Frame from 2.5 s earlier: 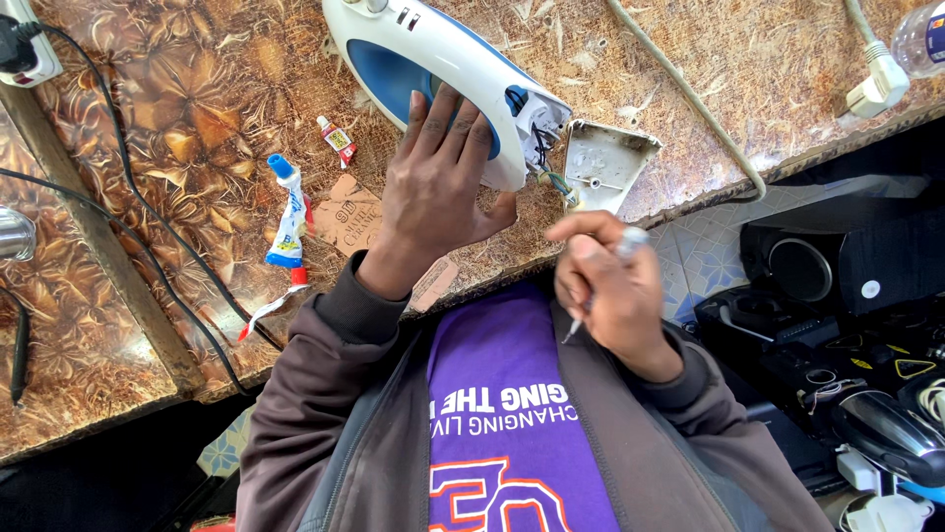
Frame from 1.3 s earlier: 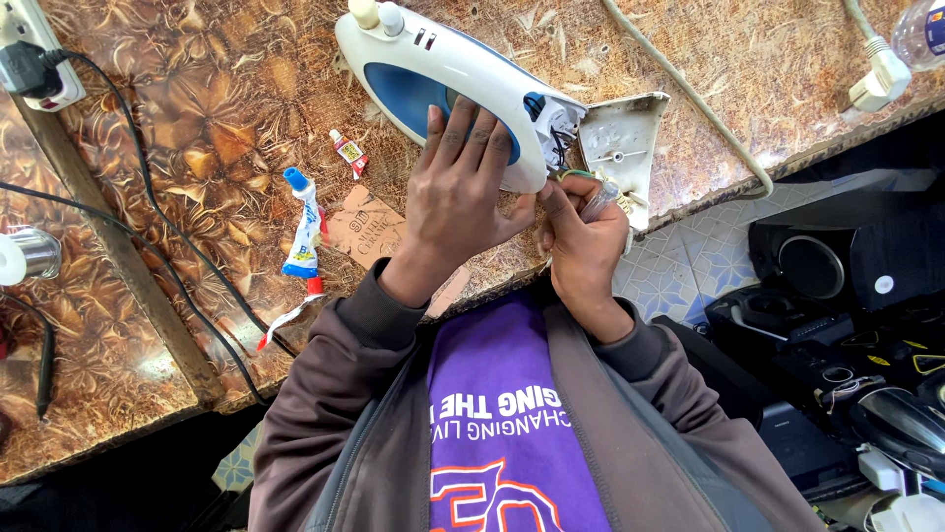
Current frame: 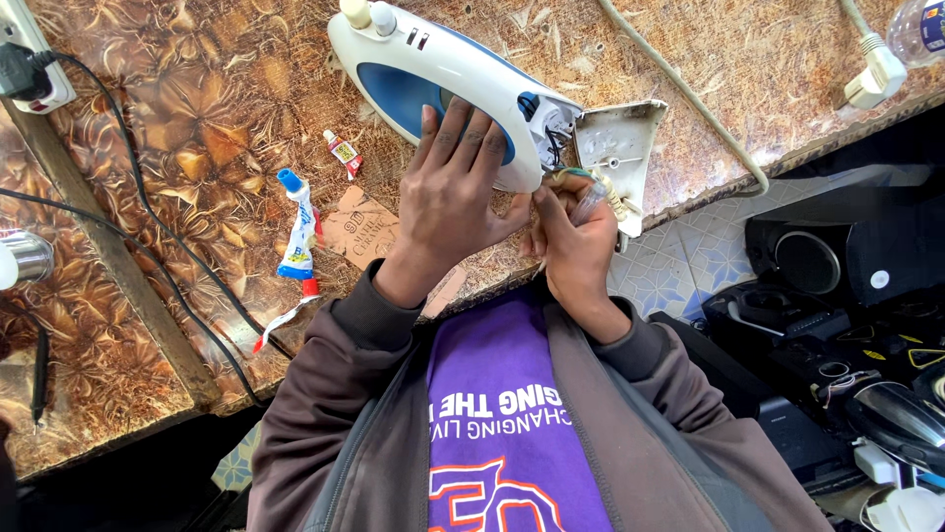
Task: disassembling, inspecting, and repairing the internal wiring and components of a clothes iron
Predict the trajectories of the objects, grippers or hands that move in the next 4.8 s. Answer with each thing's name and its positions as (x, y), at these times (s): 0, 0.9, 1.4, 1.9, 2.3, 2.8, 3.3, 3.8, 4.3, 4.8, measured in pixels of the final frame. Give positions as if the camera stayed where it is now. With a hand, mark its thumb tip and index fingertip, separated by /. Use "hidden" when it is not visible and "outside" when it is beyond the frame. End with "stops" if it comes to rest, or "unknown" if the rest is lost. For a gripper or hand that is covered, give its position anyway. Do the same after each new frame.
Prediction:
clear-handled tester screwdriver: (580, 216) (572, 204) (574, 198) (605, 259) (606, 242) (596, 242) (590, 247) (601, 240) (596, 239) (593, 243)
right hand: (540, 189)/(547, 190) (534, 185)/(543, 215) (545, 189)/(547, 214) (566, 238)/(567, 281) (619, 243)/(590, 219) (587, 233)/(572, 213) (582, 235)/(573, 215) (596, 226)/(581, 210) (589, 223)/(577, 207) (586, 229)/(574, 210)

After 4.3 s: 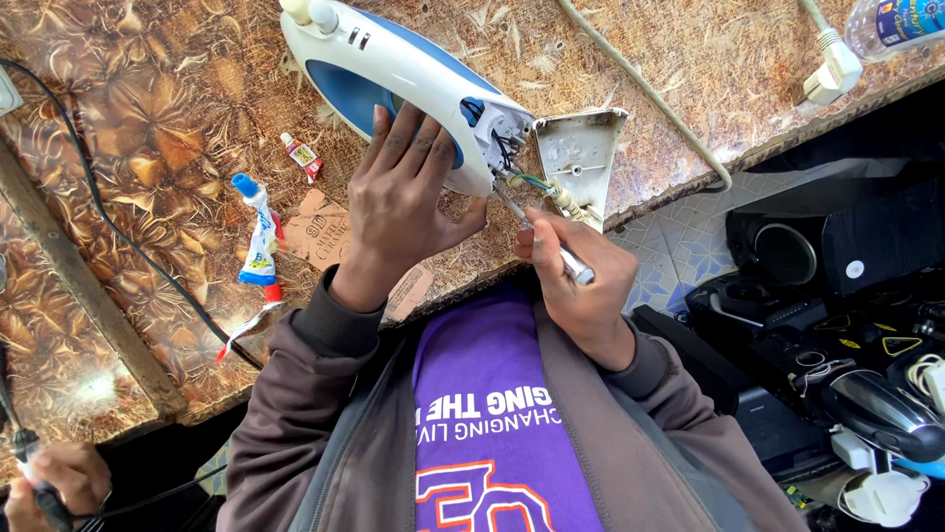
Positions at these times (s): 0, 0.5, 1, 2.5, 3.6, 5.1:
clear-handled tester screwdriver: (549, 239) (546, 244) (544, 241) (545, 210) (537, 214) (521, 262)
right hand: (542, 224)/(529, 208) (538, 229)/(526, 211) (538, 226)/(524, 209) (497, 187)/(506, 198) (505, 199)/(493, 209) (504, 231)/(509, 224)

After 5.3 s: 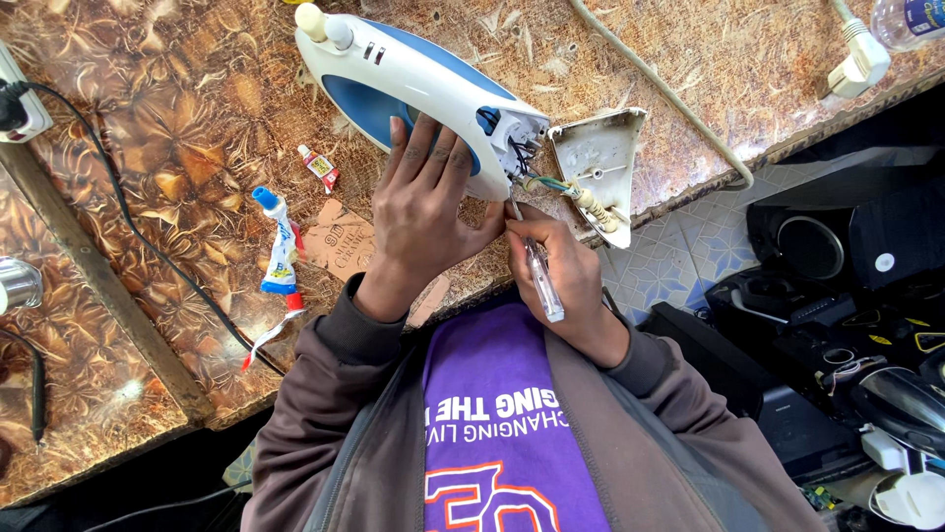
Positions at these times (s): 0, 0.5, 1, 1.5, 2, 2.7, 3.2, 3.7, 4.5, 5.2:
clear-handled tester screwdriver: (537, 267) (541, 263) (549, 266) (548, 262) (566, 256) (553, 266) (587, 291) (571, 260) (572, 249) (567, 256)
right hand: (515, 235)/(518, 223) (513, 236)/(510, 221) (515, 239)/(514, 225) (516, 232)/(515, 217) (532, 233)/(528, 207) (525, 245)/(512, 222) (541, 272)/(533, 252) (539, 229)/(523, 205) (542, 232)/(518, 206) (539, 242)/(518, 215)

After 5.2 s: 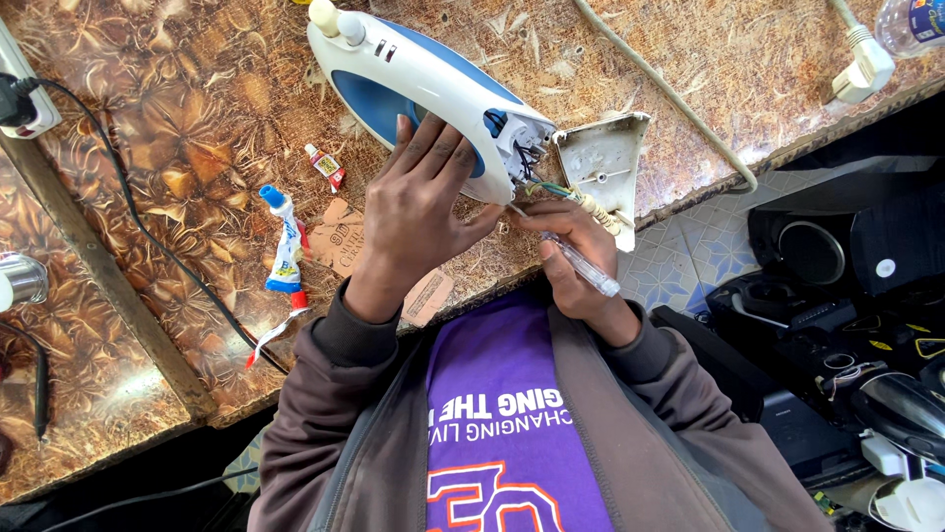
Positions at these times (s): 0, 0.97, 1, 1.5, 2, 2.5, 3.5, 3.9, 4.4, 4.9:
clear-handled tester screwdriver: (573, 257) (577, 269) (588, 285) (536, 273) (520, 243) (504, 238) (559, 285) (575, 272) (579, 266) (540, 265)
left hand: (495, 199)/(481, 138) (497, 201)/(480, 140) (497, 201)/(480, 140) (493, 199)/(479, 134) (491, 209)/(474, 148) (509, 205)/(475, 139) (494, 198)/(471, 141) (497, 197)/(477, 139) (495, 193)/(475, 134) (386, 244)/(372, 209)
right hand: (545, 243)/(524, 216) (551, 248)/(531, 231) (561, 252)/(535, 238) (512, 209)/(517, 197) (506, 209)/(515, 204) (509, 208)/(517, 203) (545, 241)/(542, 250) (544, 250)/(541, 230) (540, 249)/(529, 233) (528, 241)/(517, 233)

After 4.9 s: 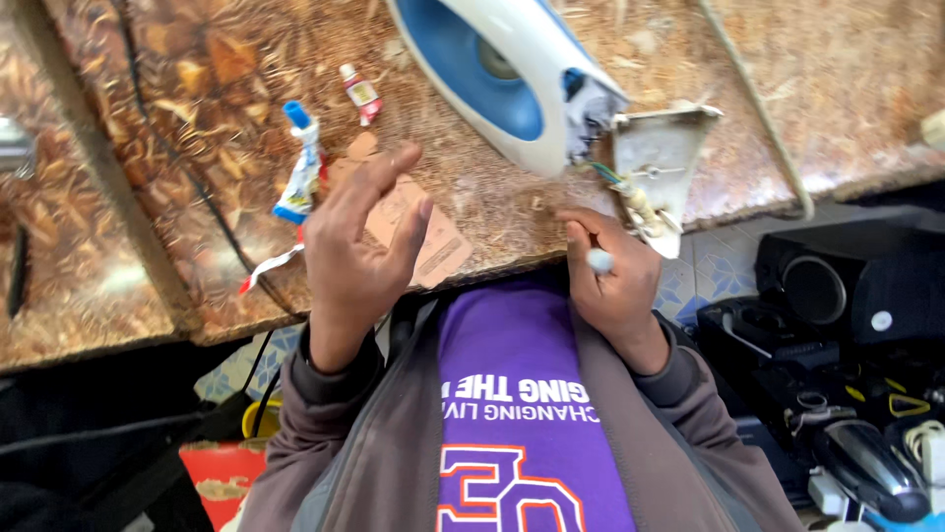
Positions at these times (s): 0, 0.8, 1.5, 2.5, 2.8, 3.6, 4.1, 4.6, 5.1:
clear-handled tester screwdriver: (598, 260) (377, 221) (267, 253) stops
small red and white glue tube: (362, 95) (362, 95) (368, 82) (430, 229) (435, 220) (439, 215) (430, 253) (436, 242) (439, 246)
small white glue cap: (349, 71) (349, 71) (370, 58) (408, 210) (416, 208) (430, 198) (420, 225) (426, 234) (431, 243)
left hand: (425, 197)/(416, 154) (294, 224)/(291, 204) (351, 105)/(340, 114) (405, 231)/(406, 213) (414, 234)/(414, 210) (420, 230)/(451, 233) (381, 235)/(415, 229) (400, 252)/(381, 208) (406, 245)/(420, 232)
right hand: (575, 227)/(561, 214) (465, 214)/(467, 178) (445, 226)/(443, 210) (405, 250)/(406, 260) (415, 239)/(428, 277) (442, 244)/(453, 262) (431, 262)/(427, 289) (422, 256)/(422, 255) (411, 263)/(418, 276)

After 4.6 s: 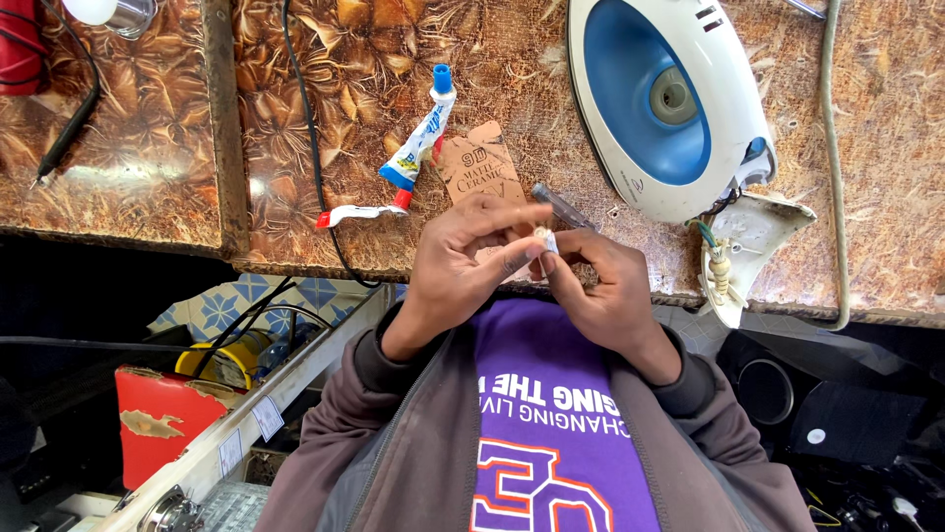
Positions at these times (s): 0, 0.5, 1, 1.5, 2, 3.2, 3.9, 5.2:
small red and white glue tube: (548, 244) (546, 248) (561, 272) (571, 276) (565, 276) (532, 284) (534, 249) (493, 258)
small white glue cap: (542, 233) (540, 242) (545, 254) (550, 265) (537, 271) (507, 276) (453, 211) (437, 211)
left hand: (543, 243)/(539, 196) (537, 238)/(548, 230) (550, 247)/(525, 266) (549, 241)/(547, 288) (542, 274)/(528, 279) (501, 259)/(495, 309) (448, 220)/(447, 196) (500, 264)/(496, 238)
right hand: (543, 252)/(540, 252) (536, 256)/(531, 270) (543, 264)/(533, 274) (550, 265)/(549, 291) (549, 274)/(549, 299) (536, 286)/(523, 283) (543, 250)/(532, 233) (505, 259)/(508, 245)

